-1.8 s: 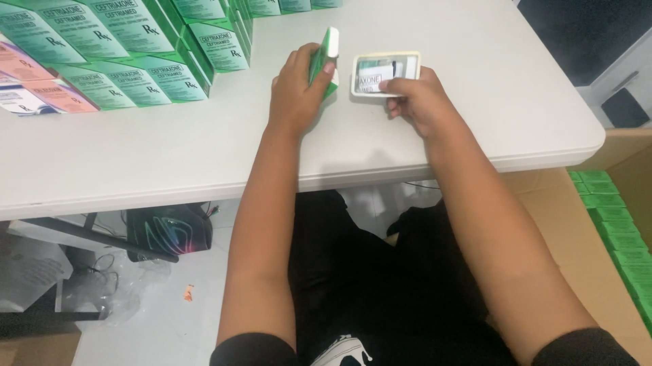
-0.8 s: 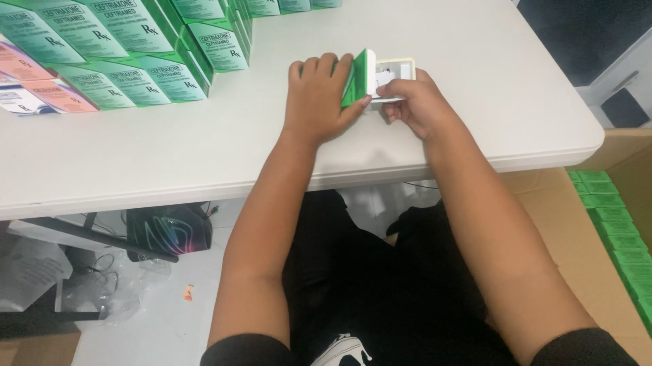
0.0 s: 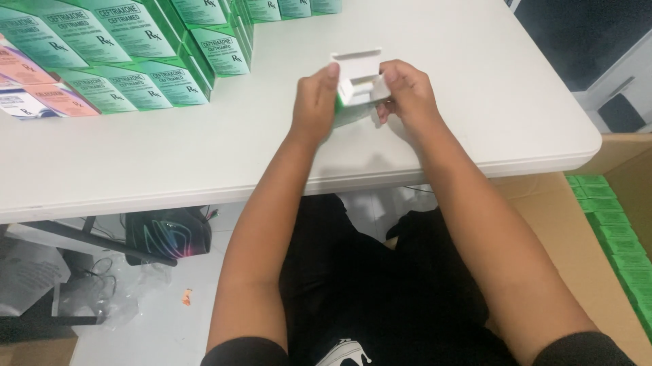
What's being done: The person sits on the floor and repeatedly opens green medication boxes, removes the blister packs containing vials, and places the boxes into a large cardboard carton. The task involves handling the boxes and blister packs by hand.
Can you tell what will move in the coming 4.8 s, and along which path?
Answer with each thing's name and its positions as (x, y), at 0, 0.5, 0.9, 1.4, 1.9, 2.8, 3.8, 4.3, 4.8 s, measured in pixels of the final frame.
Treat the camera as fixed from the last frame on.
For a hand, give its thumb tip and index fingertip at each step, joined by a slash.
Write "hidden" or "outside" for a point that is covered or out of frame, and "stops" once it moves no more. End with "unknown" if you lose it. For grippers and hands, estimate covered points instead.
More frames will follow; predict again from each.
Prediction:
green ceftriaxone box: (357, 97) (355, 98) (356, 100) (364, 95) (404, 115) (603, 237) hidden hidden hidden
green ceftriaxone box: (204, 10) (204, 10) (204, 10) (204, 10) (204, 10) (204, 10) (204, 10) (204, 10) outside
left hand: (338, 69)/(349, 87) (339, 71)/(344, 53) (352, 72)/(352, 67) (359, 94)/(361, 72) (402, 118)/(403, 74) (590, 243)/(587, 238) (317, 69)/(298, 26) (233, 28)/outside (237, 18)/outside
right hand: (376, 74)/(372, 77) (377, 72)/(370, 80) (377, 71)/(368, 80) (381, 71)/(374, 79) (422, 98)/(423, 101) (601, 253)/(611, 234) (394, 89)/(406, 82) outside outside

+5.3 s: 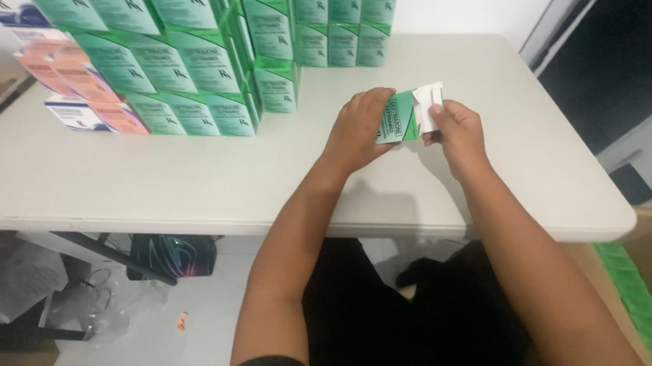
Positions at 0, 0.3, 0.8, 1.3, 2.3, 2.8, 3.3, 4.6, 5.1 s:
green ceftriaxone box: (395, 117) (412, 135) (413, 141) (403, 140) (363, 130) stops
white plastic vial tray: hidden hidden hidden (423, 136) (424, 141) (410, 150) (412, 152) (423, 167) (418, 165)
small glass vial with dark cap: hidden hidden hidden hidden (419, 138) (405, 151) (409, 156) (427, 158) (410, 168)
left hand: (396, 141)/(391, 88) (396, 154)/(411, 110) (399, 159)/(412, 112) (388, 158)/(400, 110) (401, 165)/(404, 144) (406, 172)/(401, 146) (411, 179)/(407, 135) (415, 195)/(416, 149) (415, 193)/(409, 150)
right hand: (435, 106)/(424, 112) (455, 137)/(442, 132) (426, 139)/(417, 142) (436, 137)/(429, 140) (451, 129)/(445, 135) (420, 138)/(419, 132) (411, 152)/(420, 140) (425, 136)/(438, 137) (413, 154)/(419, 157)

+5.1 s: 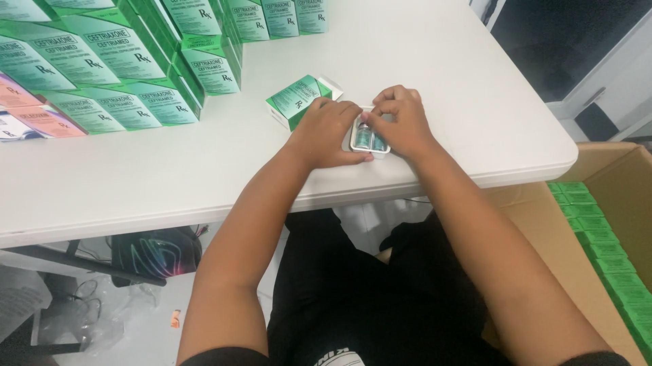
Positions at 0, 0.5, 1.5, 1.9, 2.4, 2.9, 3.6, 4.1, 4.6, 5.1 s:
green ceftriaxone box: (297, 101) (297, 101) (297, 101) (297, 101) (297, 101) (294, 93) (294, 93) (299, 92) (338, 112) (339, 112)
white plastic vial tray: (371, 131) (369, 125) (370, 123) (371, 126) (372, 123) (372, 120) (373, 123) (373, 126) (393, 95) (390, 94)
folded white paper leaflet: hidden hidden hidden hidden hidden hidden (371, 123) (374, 128) (397, 90) (394, 92)
left hand: (369, 161)/(359, 115) (368, 155)/(360, 112) (367, 153)/(358, 110) (362, 149)/(353, 94) (323, 132)/(324, 132) (318, 115)/(321, 116) (355, 145)/(369, 136) (314, 101)/(302, 68) (336, 137)/(357, 91) (336, 138)/(358, 90)
right hand: (364, 120)/(372, 122) (379, 106)/(385, 109) (388, 100)/(378, 86) (380, 117)/(380, 94) (382, 118)/(388, 101) (382, 114)/(388, 95) (380, 113)/(381, 105) (376, 124)/(370, 111) (407, 86)/(408, 80) (403, 87)/(407, 82)

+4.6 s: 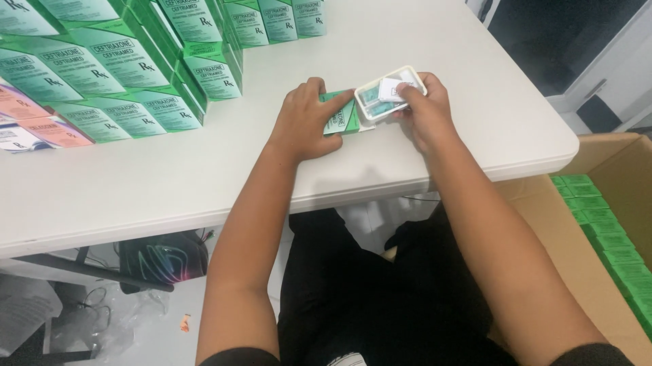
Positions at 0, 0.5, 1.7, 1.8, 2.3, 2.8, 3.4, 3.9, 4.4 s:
green ceftriaxone box: (334, 113) (336, 113) (339, 107) (338, 105) (346, 111) (341, 101) (345, 101) (355, 107) (357, 111)
white plastic vial tray: (389, 95) (386, 93) (370, 98) (366, 99) (374, 103) (360, 98) hidden hidden hidden
folded white paper leaflet: (393, 89) (390, 91) (373, 99) (369, 99) (377, 100) hidden hidden hidden hidden
left hand: (334, 138)/(353, 92) (334, 139)/(354, 91) (342, 132)/(349, 83) (342, 132)/(347, 81) (349, 136)/(356, 85) (358, 122)/(344, 67) (351, 115)/(343, 75) (363, 121)/(360, 82) (366, 122)/(363, 89)
right hand: (403, 85)/(403, 79) (398, 86)/(403, 81) (365, 110)/(377, 83) (366, 105)/(380, 69) (371, 111)/(376, 80) (372, 119)/(365, 72) (368, 111)/(363, 77) (358, 122)/(358, 90) (362, 126)/(365, 96)

